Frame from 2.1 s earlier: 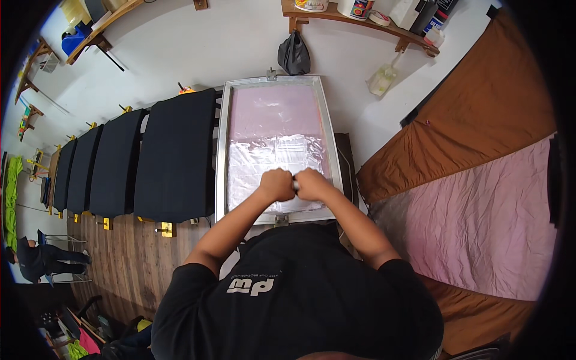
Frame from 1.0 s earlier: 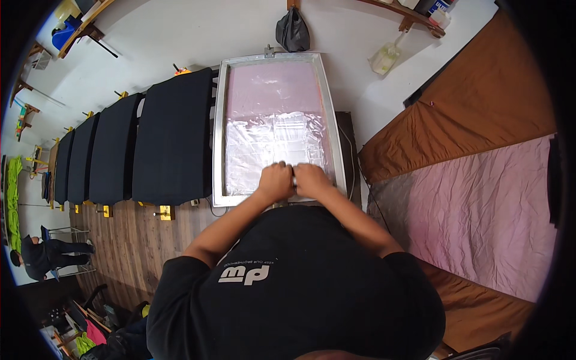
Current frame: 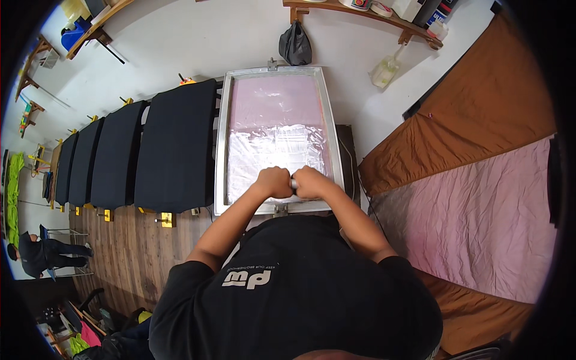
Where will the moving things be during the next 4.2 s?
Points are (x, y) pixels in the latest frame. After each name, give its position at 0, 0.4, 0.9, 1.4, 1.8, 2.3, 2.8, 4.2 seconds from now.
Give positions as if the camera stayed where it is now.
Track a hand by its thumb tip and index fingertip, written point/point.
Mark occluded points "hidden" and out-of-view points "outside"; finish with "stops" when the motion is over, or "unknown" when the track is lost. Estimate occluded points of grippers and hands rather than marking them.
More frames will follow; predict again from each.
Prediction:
metal-handled squeegee: (293, 184) (293, 199) (293, 169) (294, 184) (296, 194) (296, 169) (295, 183) (295, 188)
left hand: (288, 189)/(281, 187) (292, 198)/(286, 193) (288, 175)/(283, 172) (289, 187)/(284, 184) (292, 197)/(286, 192) (289, 175)/(285, 172) (289, 186)/(283, 183) (290, 193)/(283, 191)
right hand: (302, 190)/(300, 186) (298, 200)/(298, 194) (298, 175)/(298, 171) (303, 187)/(299, 184) (301, 196)/(298, 190) (301, 175)/(300, 171) (301, 186)/(300, 182) (303, 193)/(301, 190)

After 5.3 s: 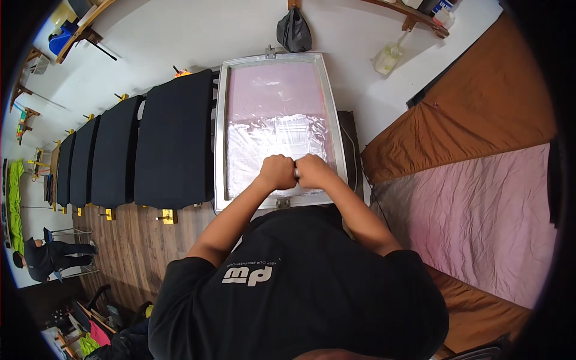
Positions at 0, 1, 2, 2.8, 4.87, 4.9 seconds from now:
metal-handled squeegee: (297, 172) (299, 184) (297, 164) (294, 159) (298, 164) (297, 164)
left hand: (291, 177)/(285, 175) (292, 188)/(287, 186) (293, 172)/(285, 170) (289, 161)/(285, 158) (292, 169)/(288, 166) (292, 169)/(289, 166)
right hand: (304, 178)/(303, 174) (307, 189)/(305, 185) (304, 171)/(303, 168) (300, 164)/(299, 160) (304, 170)/(304, 165) (304, 170)/(302, 165)

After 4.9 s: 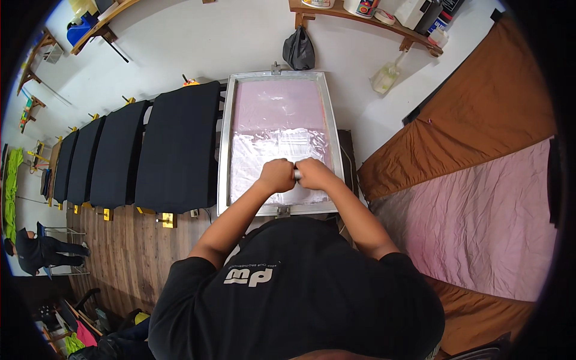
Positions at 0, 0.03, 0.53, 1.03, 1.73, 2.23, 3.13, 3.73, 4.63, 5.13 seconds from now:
metal-handled squeegee: (297, 174) (296, 173) (299, 181) (296, 193) (295, 197) (294, 188) (295, 176) (296, 190) (296, 208) (296, 208)
left hand: (292, 177)/(288, 175) (291, 178)/(288, 175) (290, 185)/(286, 183) (289, 197)/(284, 193) (289, 200)/(285, 196) (287, 192)/(283, 189) (288, 179)/(286, 177) (291, 197)/(287, 193) (225, 170)/(250, 176) (198, 184)/(204, 186)
right hand: (303, 179)/(302, 175) (302, 180)/(301, 174) (304, 187)/(301, 181) (302, 197)/(301, 193) (300, 200)/(299, 195) (300, 193)/(300, 189) (302, 181)/(301, 178) (304, 197)/(303, 193) (347, 177)/(343, 177) (370, 180)/(342, 182)

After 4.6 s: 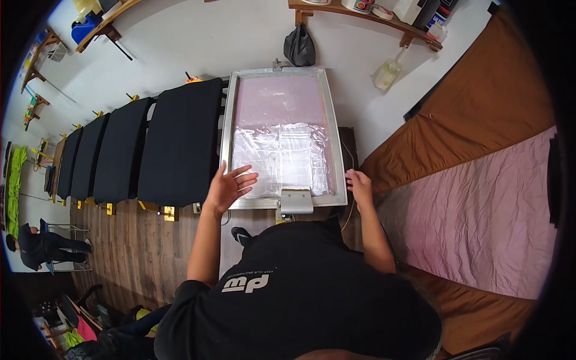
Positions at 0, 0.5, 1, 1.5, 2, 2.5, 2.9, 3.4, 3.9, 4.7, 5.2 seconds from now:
left hand: (227, 162)/(252, 168) (201, 177)/(207, 179) (215, 178)/(215, 183) (220, 177)/(219, 187) (224, 176)/(224, 187) (223, 177)/(221, 189) (222, 177)/(219, 193) (226, 177)/(223, 191) (221, 172)/(218, 189) (220, 169)/(217, 186) (210, 146)/(234, 154)
right hand: (349, 172)/(345, 172) (372, 176)/(343, 177) (360, 167)/(349, 172) (353, 166)/(345, 177) (348, 170)/(349, 178) (340, 172)/(341, 181) (342, 174)/(341, 184) (344, 177)/(345, 186) (350, 172)/(348, 183) stops

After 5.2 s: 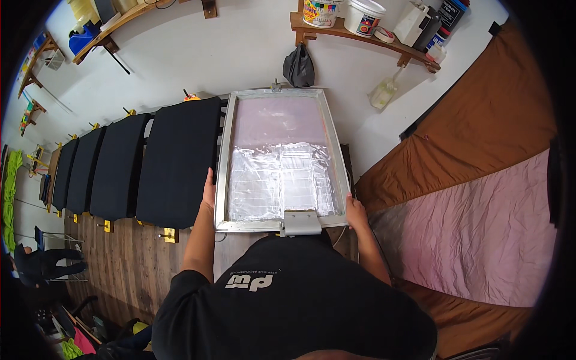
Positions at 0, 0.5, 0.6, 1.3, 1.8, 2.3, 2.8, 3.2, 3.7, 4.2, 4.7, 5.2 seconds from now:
left hand: (210, 168)/(234, 176) (214, 171)/(235, 177) (214, 174)/(233, 179) (216, 193)/(229, 198) (218, 203)/(228, 211) (214, 201)/(224, 210) (218, 196)/(222, 212) stops
right hand: (350, 192)/(347, 205) (351, 190)/(338, 197) (353, 185)/(334, 193) (353, 187)/(335, 193) (351, 194)/(341, 199) (438, 187)/(418, 178) outside unknown

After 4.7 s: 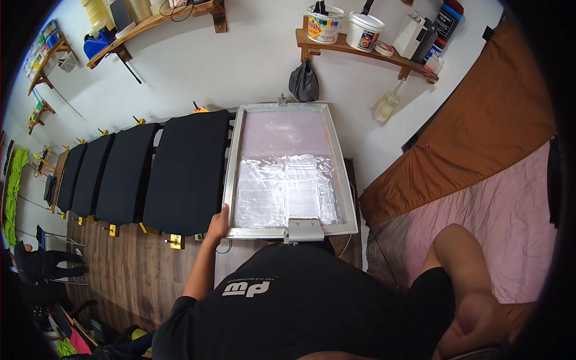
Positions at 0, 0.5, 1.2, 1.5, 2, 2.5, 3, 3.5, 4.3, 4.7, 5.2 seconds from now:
left hand: (226, 203)/(229, 219) (226, 203)/(228, 219) (227, 202)/(228, 218) (228, 206)/(230, 220) (230, 209)/(228, 223) (231, 211)/(222, 213) (284, 231)/(266, 212) (284, 231)/(268, 214) (283, 230)/(267, 214) (260, 201)/(243, 190) (247, 160)/(223, 158)
right hand: outside (404, 171)/(406, 170) (351, 204)/(345, 220) (347, 208)/(343, 222) (344, 210)/(343, 222) (344, 211)/(347, 218) stops

